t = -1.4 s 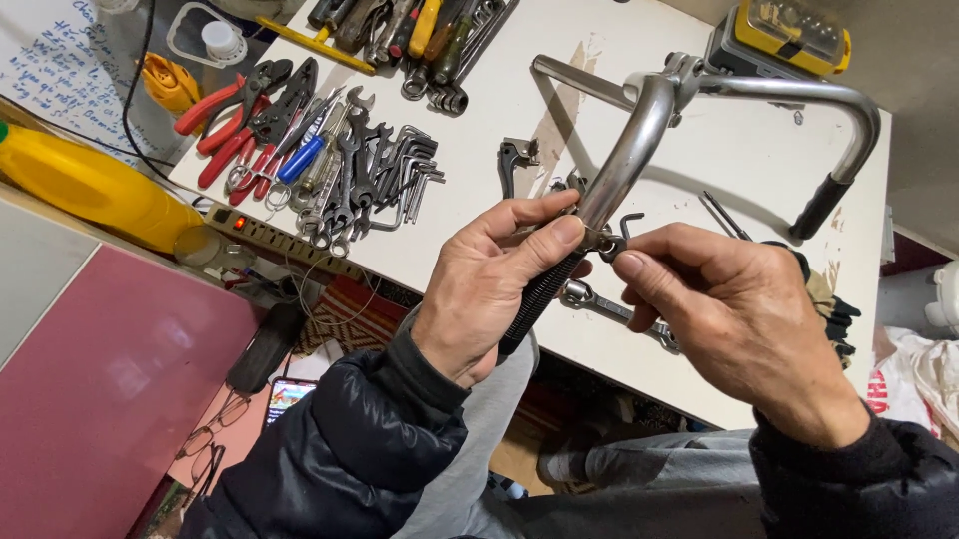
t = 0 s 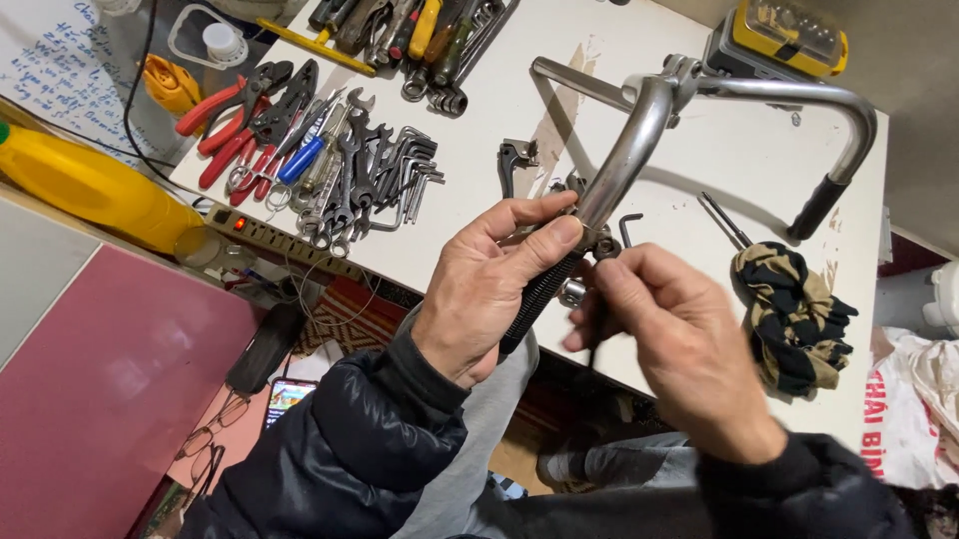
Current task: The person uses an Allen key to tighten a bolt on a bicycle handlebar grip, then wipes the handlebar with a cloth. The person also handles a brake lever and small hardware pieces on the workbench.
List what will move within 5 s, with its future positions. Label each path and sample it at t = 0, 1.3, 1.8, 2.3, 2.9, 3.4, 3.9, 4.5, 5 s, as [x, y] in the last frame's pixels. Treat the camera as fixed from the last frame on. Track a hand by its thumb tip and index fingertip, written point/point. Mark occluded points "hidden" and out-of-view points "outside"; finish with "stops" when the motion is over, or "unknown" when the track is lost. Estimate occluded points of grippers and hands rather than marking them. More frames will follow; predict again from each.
small black open-end wrench: [598, 307] [582, 318] [649, 275] [617, 307] [655, 284] [662, 271] [622, 324] [681, 277] [672, 261]
right hand: [605, 268]/[586, 296] [599, 268]/[580, 296] [624, 264]/[613, 283] [612, 266]/[596, 305] [635, 269]/[620, 285] [623, 268]/[611, 270] [624, 281]/[588, 301] [627, 276]/[629, 251] [633, 264]/[628, 250]

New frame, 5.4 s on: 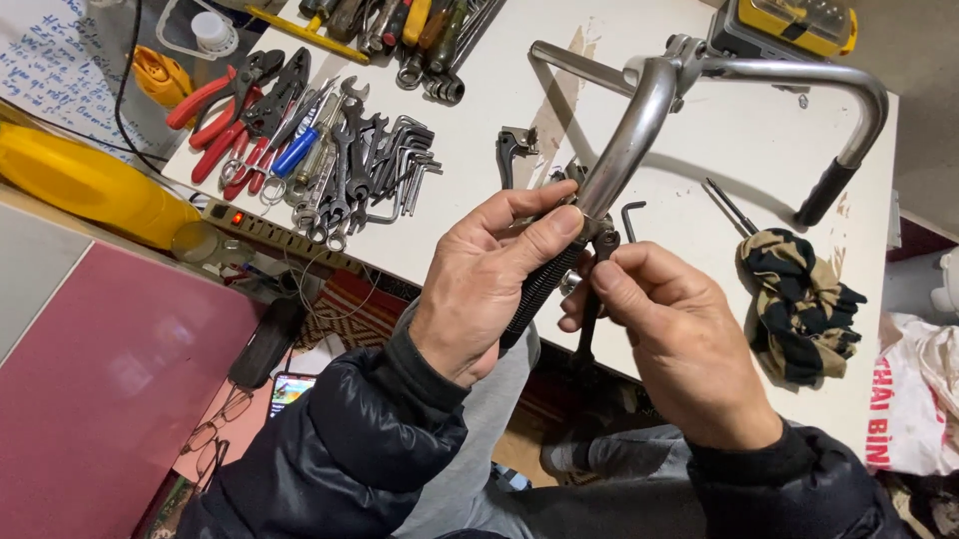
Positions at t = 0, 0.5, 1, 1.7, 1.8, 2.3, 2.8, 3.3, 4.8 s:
small black open-end wrench: [592, 304] [678, 267] [679, 245] [641, 300] [657, 288] [677, 246] [604, 298] [667, 279] [656, 255]
right hand: [602, 271]/[588, 283] [640, 266]/[626, 254] [638, 246]/[629, 237] [626, 271]/[611, 294] [640, 269]/[624, 279] [631, 253]/[625, 240] [607, 259]/[594, 293] [657, 263]/[639, 273] [627, 247]/[615, 268]

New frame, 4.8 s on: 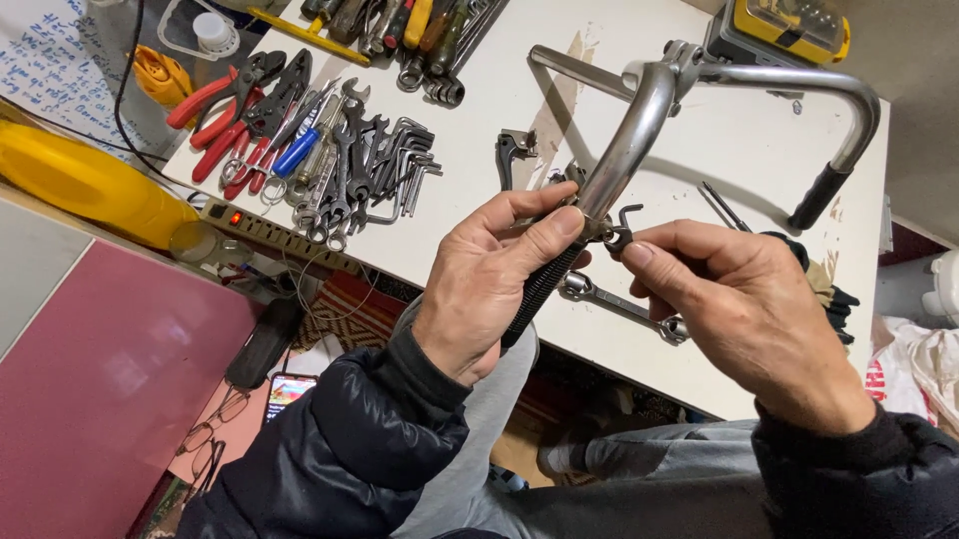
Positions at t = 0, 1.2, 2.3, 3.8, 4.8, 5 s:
small black open-end wrench: [656, 260] [657, 258] [664, 253] [667, 246] [629, 297] [645, 273]
right hand: [628, 253]/[616, 272] [630, 252]/[617, 250] [626, 247]/[620, 250] [626, 243]/[615, 247] [622, 271]/[610, 272] [633, 256]/[615, 263]

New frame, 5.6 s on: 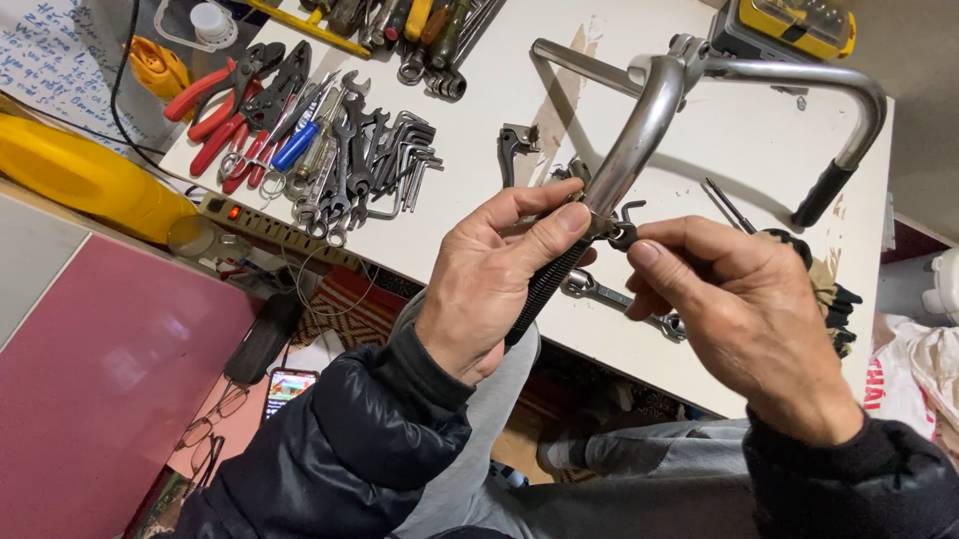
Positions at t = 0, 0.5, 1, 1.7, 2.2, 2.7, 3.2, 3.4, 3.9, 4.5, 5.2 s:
small black open-end wrench: [650, 264] [599, 304] [653, 278] [638, 284] [633, 306] [662, 273] [653, 271] [631, 296] [609, 296] [659, 293] [676, 273]
left hand: [578, 216]/[584, 187] [577, 212]/[584, 186] [579, 216]/[582, 187] [578, 218]/[580, 186] [580, 219]/[584, 190] [584, 223]/[587, 193] [583, 223]/[587, 194] [581, 222]/[585, 190] [578, 220]/[581, 187] [583, 221]/[585, 192] [582, 198]/[613, 179]
right hand: [636, 252]/[619, 258] [614, 268]/[609, 282] [638, 259]/[625, 268] [627, 260]/[611, 277] [631, 290]/[622, 296] [651, 263]/[643, 271] [633, 266]/[627, 273] [621, 269]/[611, 278] [608, 268]/[595, 279] [652, 279]/[641, 286] [657, 270]/[642, 267]

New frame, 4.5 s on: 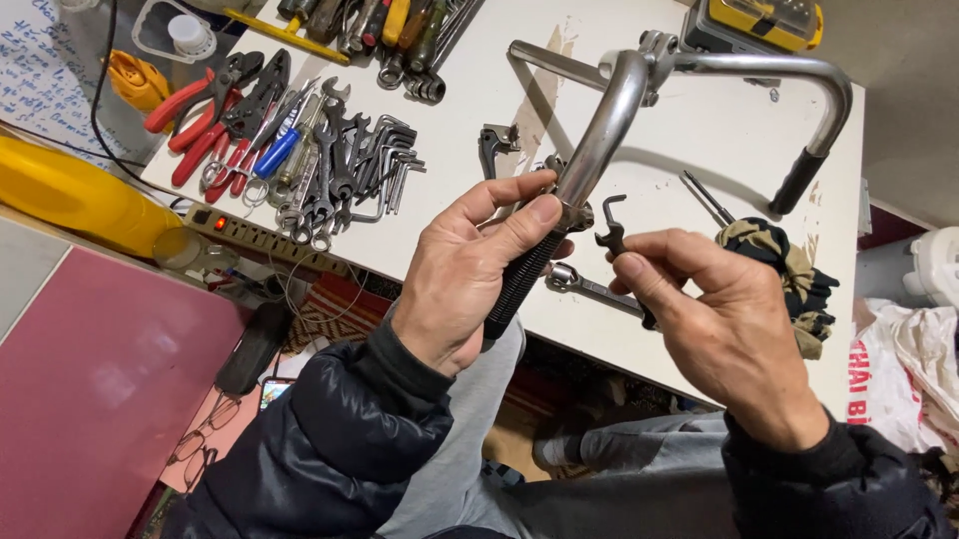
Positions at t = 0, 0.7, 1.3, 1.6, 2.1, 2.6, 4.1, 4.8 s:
small black open-end wrench: [629, 275] [643, 255] [620, 270] [586, 287] [624, 271] [650, 237] [615, 273] [663, 247]
left hand: [551, 207]/[554, 181] [548, 185]/[580, 167] [550, 190]/[576, 169] stops
right hand: [621, 262]/[612, 269] [625, 252]/[612, 251] [611, 256]/[598, 259] [594, 265]/[581, 281] [622, 258]/[615, 266] [618, 236]/[620, 224] [614, 259]/[599, 269] [626, 245]/[624, 238]

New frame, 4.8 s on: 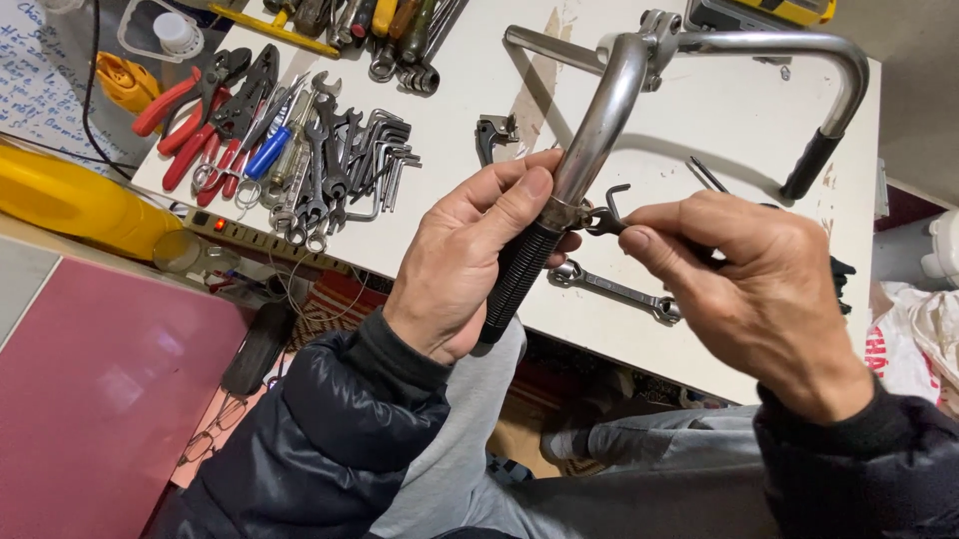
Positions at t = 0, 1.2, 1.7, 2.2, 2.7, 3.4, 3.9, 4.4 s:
chrome bicycle handlebar with black grips: [617, 88] [613, 87] [613, 82] [606, 77] [617, 79] [624, 85] outside outside
small black open-end wrench: [662, 241] [606, 265] [645, 247] [570, 260] [573, 259] [619, 262] [698, 269] [682, 249]
left hand: [540, 184]/[566, 162] [538, 184]/[561, 163] [534, 177]/[562, 159] [529, 174]/[550, 152] [541, 175]/[561, 152] [587, 243]/[568, 150] [592, 124]/[607, 64] [660, 35]/[673, 47]
right hand: [623, 241]/[621, 233] [601, 246]/[599, 258] [600, 250]/[597, 251] [537, 253]/[543, 272] [545, 244]/[545, 259] [576, 243]/[569, 258] [691, 254]/[684, 275] [677, 256]/[690, 255]

